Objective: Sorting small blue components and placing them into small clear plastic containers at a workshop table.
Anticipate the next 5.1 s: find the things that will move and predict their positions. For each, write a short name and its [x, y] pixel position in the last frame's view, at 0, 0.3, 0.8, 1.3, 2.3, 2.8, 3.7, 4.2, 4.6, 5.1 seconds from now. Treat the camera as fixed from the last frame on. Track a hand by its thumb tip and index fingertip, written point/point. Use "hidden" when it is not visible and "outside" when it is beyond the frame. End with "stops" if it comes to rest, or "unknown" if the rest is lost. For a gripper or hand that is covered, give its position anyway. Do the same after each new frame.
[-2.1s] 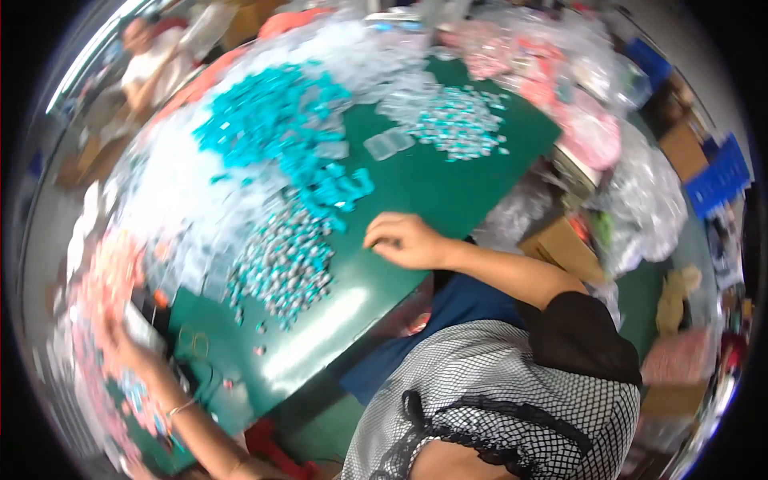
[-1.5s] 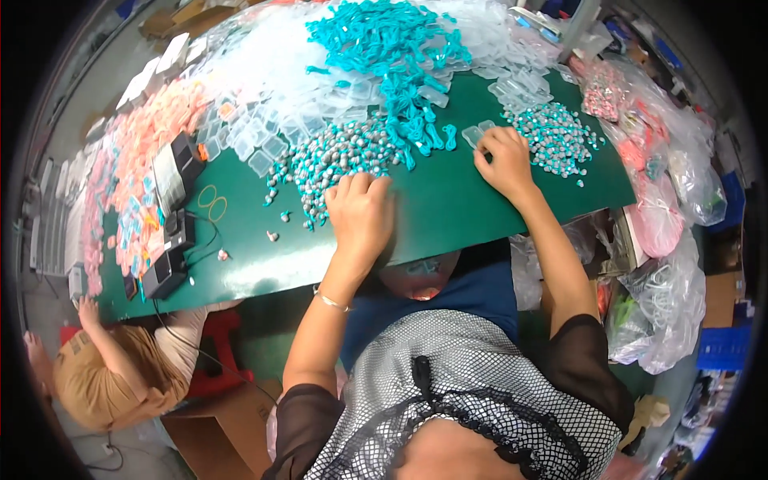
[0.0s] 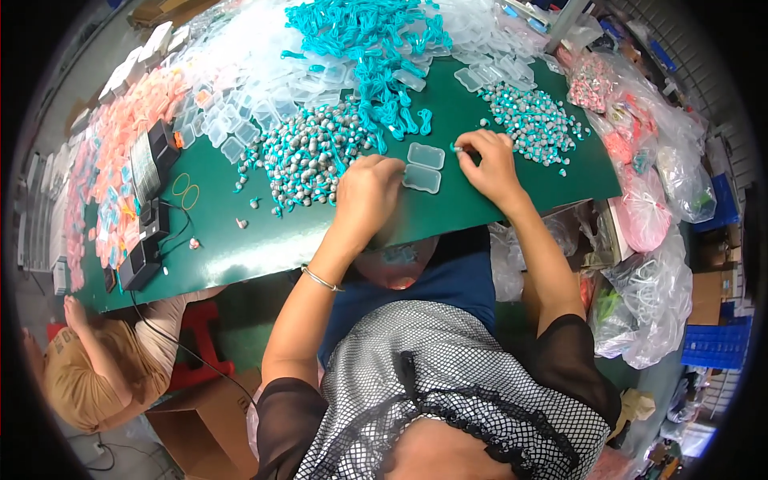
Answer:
clear hinged plastic case: [424, 168] [424, 168] [421, 173] [422, 174] [424, 176] [427, 190] [410, 218] stops
clear hinged plastic case: hidden hidden hidden hidden [470, 78] [470, 78] [435, 167] stops
coiled turquoise cord: [425, 121] [425, 121] [425, 121] [427, 135] [424, 184] [418, 195] [408, 217] stops
left hand: [391, 174]/[393, 171] [412, 178]/[412, 170] [416, 196]/[409, 187] [417, 197]/[412, 166] [417, 197]/[408, 169] [422, 200]/[413, 188] [368, 203]/[366, 198] [360, 199]/[361, 192] [409, 176]/[410, 166] [425, 183]/[423, 175]
right hand: [460, 154]/[460, 149] [432, 178]/[430, 173] [434, 187]/[433, 183] [442, 135]/[436, 127] [434, 166]/[431, 150] [433, 189]/[428, 174] [443, 194]/[434, 186] [477, 124]/[474, 121] [466, 147]/[465, 141] [439, 180]/[436, 174]

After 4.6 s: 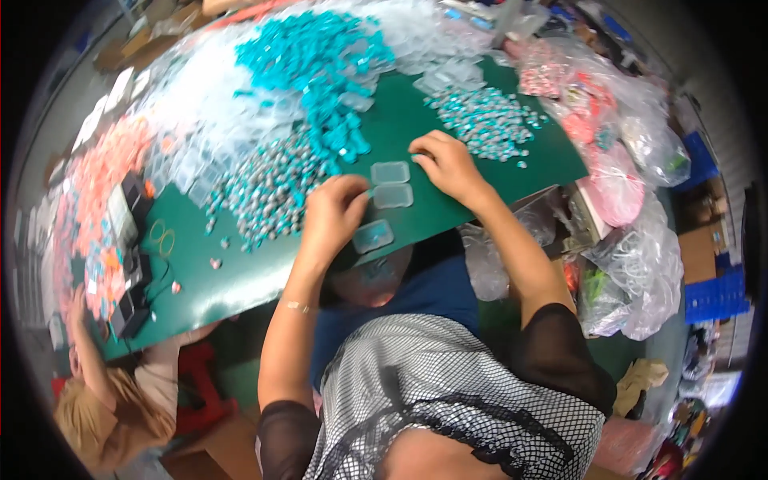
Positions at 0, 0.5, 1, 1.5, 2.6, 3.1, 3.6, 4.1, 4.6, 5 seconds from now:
clear hinged plastic case: [391, 185] [391, 185] [387, 183] [385, 182] [385, 182] [386, 187] [364, 203] [357, 208] stops
coiled turquoise cord: hidden hidden [354, 141] [366, 147] [387, 188] [377, 195] [366, 203] [357, 206] stops
left hand: [363, 198]/[363, 189] [380, 202]/[378, 195] [386, 213]/[380, 185] [386, 213]/[378, 185] [383, 207]/[369, 177] [377, 195]/[371, 181] [353, 219]/[352, 203] [321, 178]/[321, 177] [319, 177]/[318, 177] [359, 169]/[361, 162]
right hand: [416, 159]/[414, 153] [394, 197]/[390, 191] [363, 147]/[366, 144] [383, 159]/[384, 146] [393, 171]/[388, 157] [391, 194]/[386, 177] [418, 95]/[423, 84] [398, 169]/[397, 165] [414, 155]/[412, 148] [419, 158]/[414, 152]

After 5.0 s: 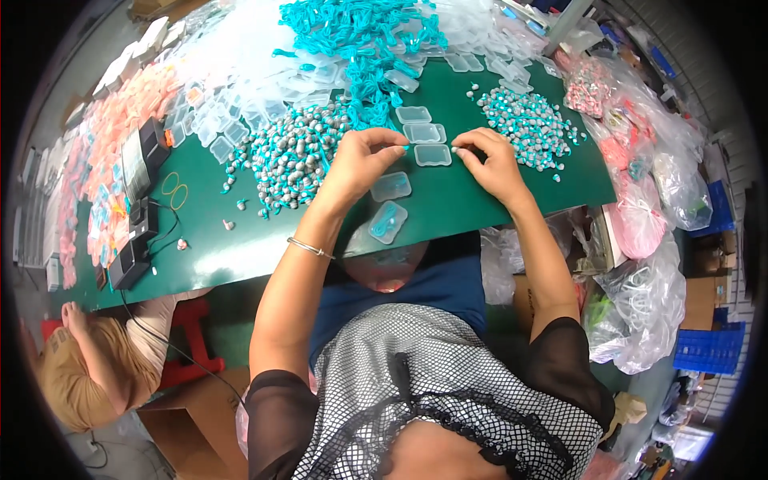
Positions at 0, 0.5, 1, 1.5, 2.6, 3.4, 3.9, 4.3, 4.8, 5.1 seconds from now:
clear hinged plastic case: [431, 145] [431, 145] [433, 141] [425, 147] [426, 152] [425, 151] [430, 162] stops
clear hinged plastic case: [416, 124] [416, 124] [422, 114] [439, 103] stops
coiled turquoise cord: hidden hidden hidden hidden [411, 98] [431, 155] [433, 160] [433, 158] stops
left hand: [402, 148]/[404, 142] [424, 157]/[425, 152] [423, 167]/[421, 149] [419, 171]/[418, 155] [417, 175]/[415, 159] [415, 175]/[414, 152] [416, 172]/[419, 142] [422, 164]/[416, 150] [423, 176]/[418, 151] [423, 176]/[414, 152]
right hand: [463, 150]/[459, 142] [446, 159]/[439, 153] [430, 131]/[427, 120] [445, 138]/[449, 133] [419, 100]/[418, 94] [441, 137]/[437, 125] [442, 173]/[438, 148] [440, 162]/[435, 145] [440, 176]/[448, 145] [447, 171]/[451, 139]

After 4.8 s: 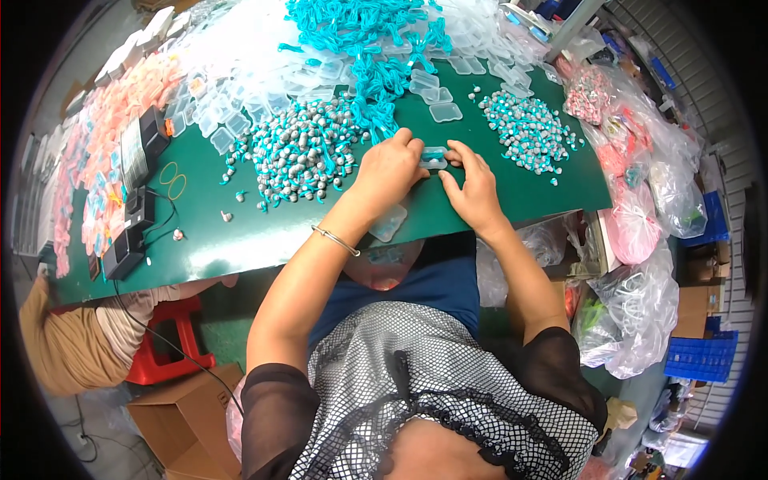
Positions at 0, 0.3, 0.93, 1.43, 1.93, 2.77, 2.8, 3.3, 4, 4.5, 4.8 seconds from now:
clear hinged plastic case: [433, 158] [432, 158] [433, 154] [415, 168] [421, 191] stops
clear hinged plastic case: [442, 104] [442, 104] [442, 104] [442, 104] [442, 104] [442, 104] [442, 104] [442, 104] [442, 104] [442, 104] [434, 150]
coiled turquoise cord: [433, 155] [432, 153] [433, 151] [428, 169] [422, 188] stops
coiled turquoise cord: hidden hidden hidden hidden hidden hidden hidden hidden hidden [414, 134] [437, 150]
left hand: [422, 176]/[418, 151] [422, 175]/[414, 152] [423, 168]/[415, 147] [409, 182]/[404, 160] [374, 159]/[376, 149] [366, 145]/[366, 143] [369, 149]/[369, 146] [399, 151]/[403, 140] [402, 157]/[405, 143] [396, 140]/[396, 129] [427, 170]/[422, 137]
right hand: [439, 176]/[448, 145] [446, 172]/[452, 140] [441, 162]/[443, 137] [425, 178]/[424, 158] [443, 166]/[438, 153] [463, 123]/[462, 120] [470, 108]/[469, 105] [467, 133]/[458, 127] [444, 134]/[443, 132] [410, 143]/[406, 130] [442, 156]/[441, 145]

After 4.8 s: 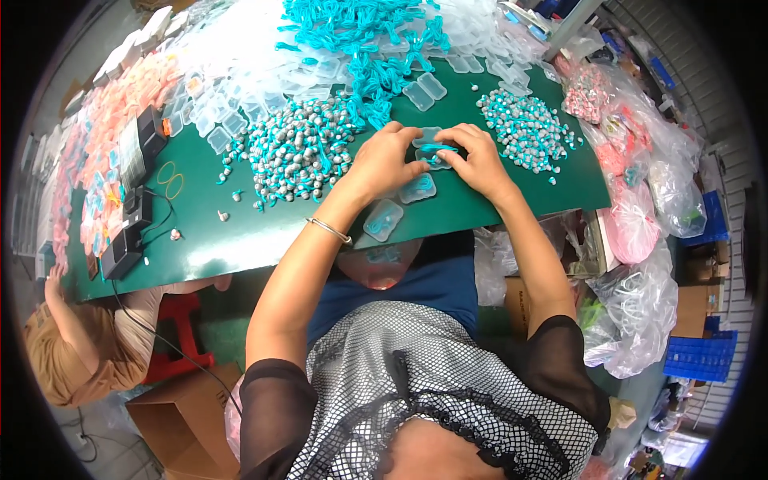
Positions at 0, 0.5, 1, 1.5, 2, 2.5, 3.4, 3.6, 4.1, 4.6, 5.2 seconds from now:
clear hinged plastic case: [432, 149] [433, 149] [437, 154] [443, 154] [436, 151] [427, 176] [434, 210] [419, 179] [417, 192] [386, 152] [129, 175]
left hand: [424, 168]/[420, 135] [424, 173]/[421, 144] [426, 173]/[426, 138] [427, 171]/[427, 143] [423, 159]/[418, 148] [427, 190]/[415, 166] [438, 222]/[428, 201] [416, 188]/[408, 176] [395, 217]/[394, 170] [383, 144]/[378, 128] [113, 169]/[115, 167]
right hand: [440, 154]/[439, 143] [446, 139]/[441, 128] [455, 152]/[450, 139] [459, 176]/[452, 157] [438, 161]/[435, 143] [436, 180]/[431, 162] [443, 214]/[438, 192] [428, 187]/[423, 169] [422, 204]/[418, 179] [398, 157]/[400, 134] [376, 174]/[363, 152]

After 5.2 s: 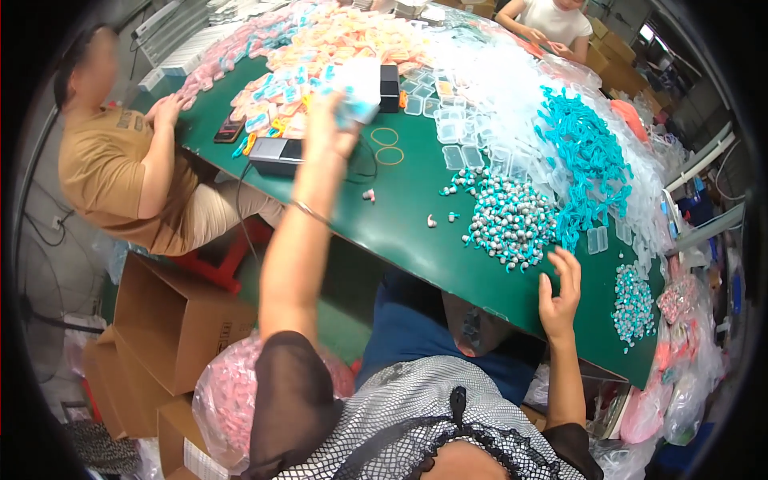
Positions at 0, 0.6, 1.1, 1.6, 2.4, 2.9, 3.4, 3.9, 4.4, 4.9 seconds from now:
clear hinged plastic case: [349, 106] [283, 72] hidden hidden hidden hidden hidden hidden hidden hidden
clear hinged plastic case: [598, 240] [598, 240] [598, 240] [595, 237] [571, 292] stops
coiled turquoise cord: hidden hidden hidden [448, 173] [546, 294] [546, 294] [546, 294] [554, 296] [562, 298] [569, 299]
left hand: [340, 86]/[336, 84] [288, 72]/[286, 60] [296, 110]/[293, 105] [429, 176]/[430, 169] [532, 262]/[537, 252] [523, 256]/[527, 254] [528, 265]/[529, 257] [561, 300]/[561, 293] [554, 305]/[560, 290] [554, 295]/[558, 287]
right hand: [546, 278]/[551, 257] [549, 295]/[548, 284] [541, 290]/[542, 279] [585, 254]/[596, 240] [566, 313]/[560, 300] [610, 295]/[608, 286] [612, 266]/[611, 265] [568, 305]/[571, 302] [564, 317]/[567, 312] [585, 303]/[586, 297]

